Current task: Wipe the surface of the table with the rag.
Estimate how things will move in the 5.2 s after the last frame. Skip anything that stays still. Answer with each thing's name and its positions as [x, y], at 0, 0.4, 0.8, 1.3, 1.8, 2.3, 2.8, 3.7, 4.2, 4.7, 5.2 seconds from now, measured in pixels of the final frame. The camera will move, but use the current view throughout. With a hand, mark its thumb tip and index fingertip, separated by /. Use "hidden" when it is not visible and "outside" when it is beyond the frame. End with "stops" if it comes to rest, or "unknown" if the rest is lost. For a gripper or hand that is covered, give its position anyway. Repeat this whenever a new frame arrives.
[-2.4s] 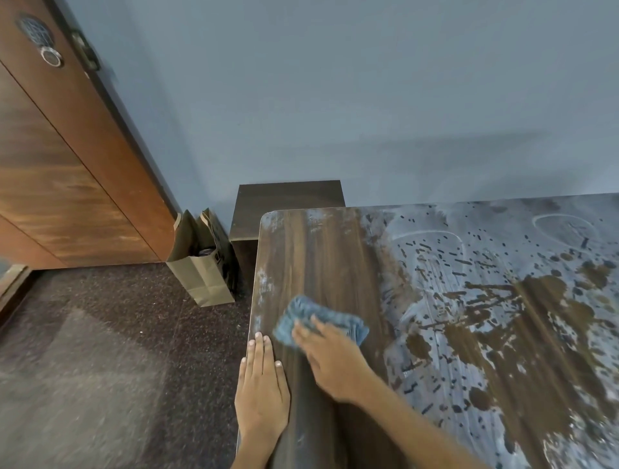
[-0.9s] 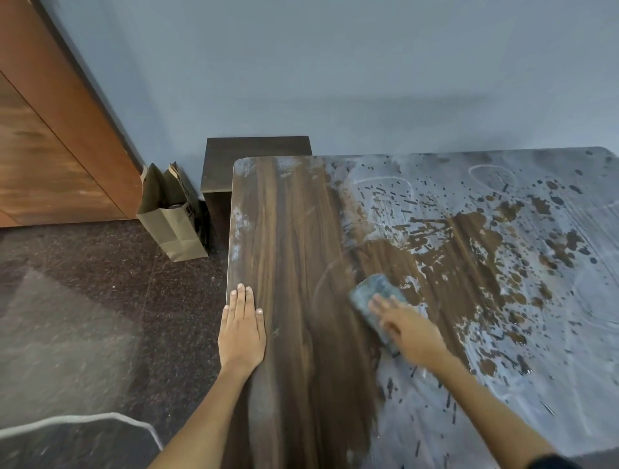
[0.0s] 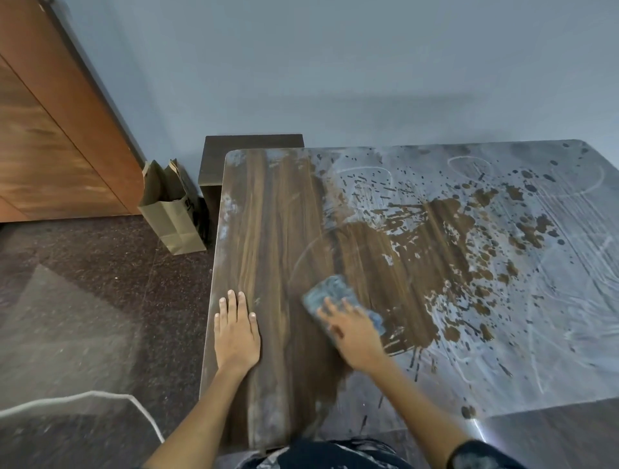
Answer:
blue striped rag: [339, 306] [393, 325] [351, 414] [339, 388] [408, 388] [349, 389] [393, 273] [346, 285] [347, 262] [332, 212] [345, 182]
left hand: [248, 313]/[236, 293] [263, 341]/[247, 320] [270, 384]/[264, 357] [254, 391]/[260, 374] [265, 350]/[275, 335] [299, 325]/[307, 309] [315, 293]/[310, 276] [309, 251]/[279, 242] [317, 244]/[291, 238] [323, 236]/[304, 227] [321, 209]/[307, 202]
right hand: [329, 323]/[315, 312] [396, 334]/[376, 320] [355, 439]/[331, 430] [333, 419]/[313, 407] [418, 404]/[401, 393] [359, 416]/[340, 404] [382, 277]/[370, 265] [352, 299]/[330, 295] [345, 280]/[326, 272] [333, 226]/[315, 212] [340, 191]/[328, 177]

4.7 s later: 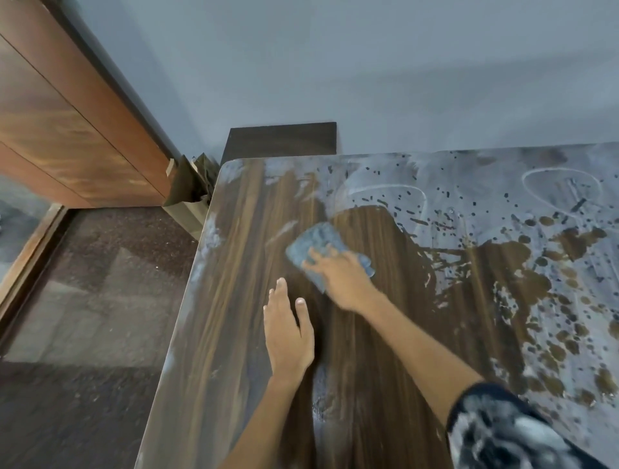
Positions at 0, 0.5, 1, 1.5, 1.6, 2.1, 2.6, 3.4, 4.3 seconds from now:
blue striped rag: [326, 255] [354, 210] [357, 188] [350, 197] [345, 188] [322, 199] [287, 213] [312, 166] [310, 165]
left hand: [298, 300]/[281, 279] [310, 251]/[298, 236] [312, 252]/[295, 234] [319, 248]/[300, 231] [318, 249]/[295, 227] [320, 248]/[298, 225] [320, 251]/[296, 225] stops
right hand: [324, 275]/[303, 255] [345, 221]/[331, 201] [349, 199]/[337, 180] [355, 206]/[337, 195] [333, 195]/[320, 185] [329, 207]/[308, 201] [296, 221]/[275, 213] [305, 162]/[309, 145] [298, 159]/[309, 142]

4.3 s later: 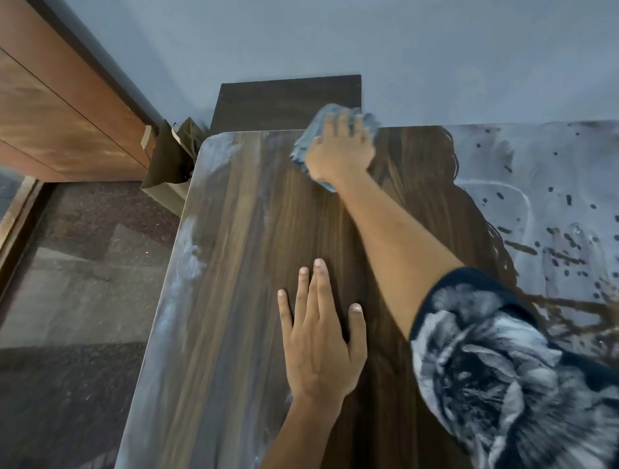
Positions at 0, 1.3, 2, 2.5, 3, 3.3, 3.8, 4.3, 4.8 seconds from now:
blue striped rag: [335, 145] [437, 161] [515, 154] [431, 264] [450, 277] [518, 257] [529, 303] [545, 365] outside
left hand: [352, 302]/[318, 261] [368, 305]/[357, 264] [373, 307]/[368, 265] [374, 305]/[369, 264] [374, 305]/[369, 264] [373, 305]/[368, 264] [374, 302]/[368, 263] [373, 303]/[367, 264] [367, 302]/[361, 274]
right hand: [318, 137]/[334, 108] [417, 151]/[429, 122] [495, 137]/[517, 111] [401, 270]/[401, 232] [418, 298]/[395, 269] [482, 246]/[479, 217] [496, 303]/[488, 271] [511, 387]/[494, 345] outside

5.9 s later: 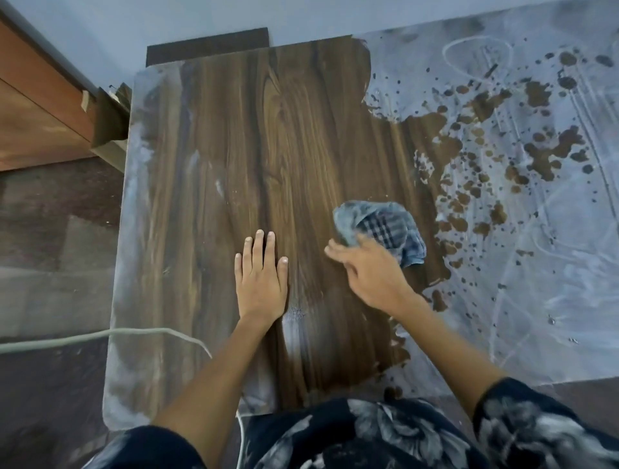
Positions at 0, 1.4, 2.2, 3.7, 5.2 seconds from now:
blue striped rag: [380, 232] [353, 366] [390, 388] [453, 265] [405, 119]
left hand: [281, 257]/[268, 236] [281, 311]/[269, 281] [261, 356]/[265, 327] [426, 267]/[402, 232] [370, 112]/[340, 82]
right hand: [347, 259]/[324, 245] [330, 390]/[312, 372] [373, 403]/[356, 384] [437, 251]/[423, 237] [389, 125]/[375, 116]

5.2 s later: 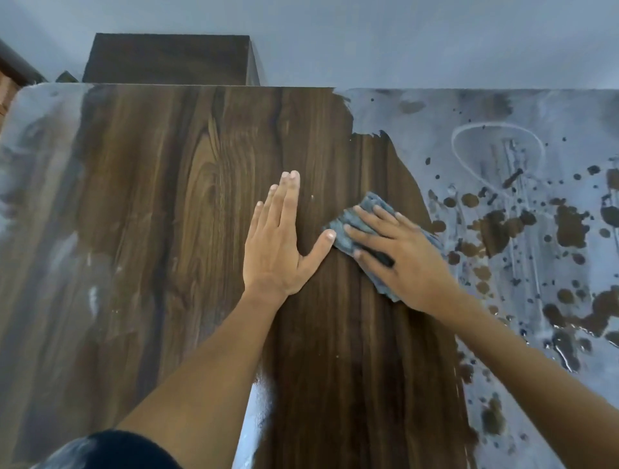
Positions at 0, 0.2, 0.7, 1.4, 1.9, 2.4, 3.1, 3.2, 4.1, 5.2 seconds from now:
blue striped rag: [380, 243] [403, 174] [389, 204] [381, 212] [363, 221] [417, 112] [449, 128] [430, 127] [387, 107] [456, 309]
left hand: [330, 225]/[293, 171] [328, 223]/[284, 171] [327, 222]/[280, 172] [324, 217]/[272, 174] [325, 218]/[278, 172] [352, 253]/[336, 194] [398, 262]/[332, 175] [411, 266]/[330, 176] [334, 270]/[262, 222] outside/[313, 415]
right hand: [355, 250]/[341, 222] [380, 162]/[381, 139] [373, 205]/[358, 183] [367, 219]/[345, 203] [339, 241]/[321, 220] [397, 99]/[393, 82] [428, 115]/[426, 90] [409, 115]/[406, 90] [366, 99]/[363, 75] [436, 305]/[425, 267]

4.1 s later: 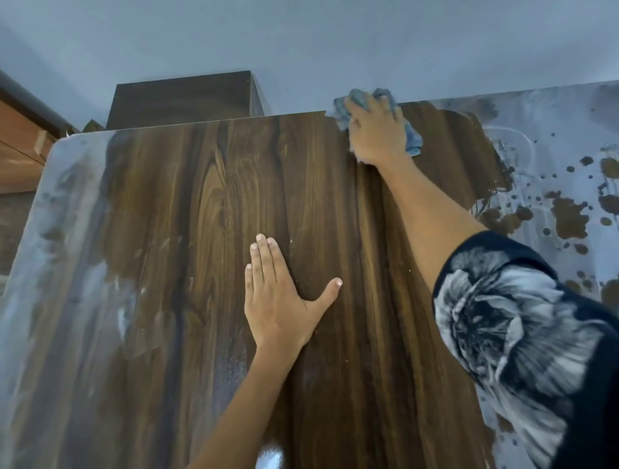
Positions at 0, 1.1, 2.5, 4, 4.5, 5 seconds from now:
blue striped rag: [377, 123] [459, 308] outside outside [519, 368] [484, 143]
left hand: [337, 279]/[268, 238] outside/[327, 421] outside outside [470, 377]/[444, 328] [446, 195]/[422, 165]
right hand: [356, 118]/[352, 97] [438, 305]/[425, 270] outside outside [498, 368]/[470, 322] [465, 135]/[459, 112]

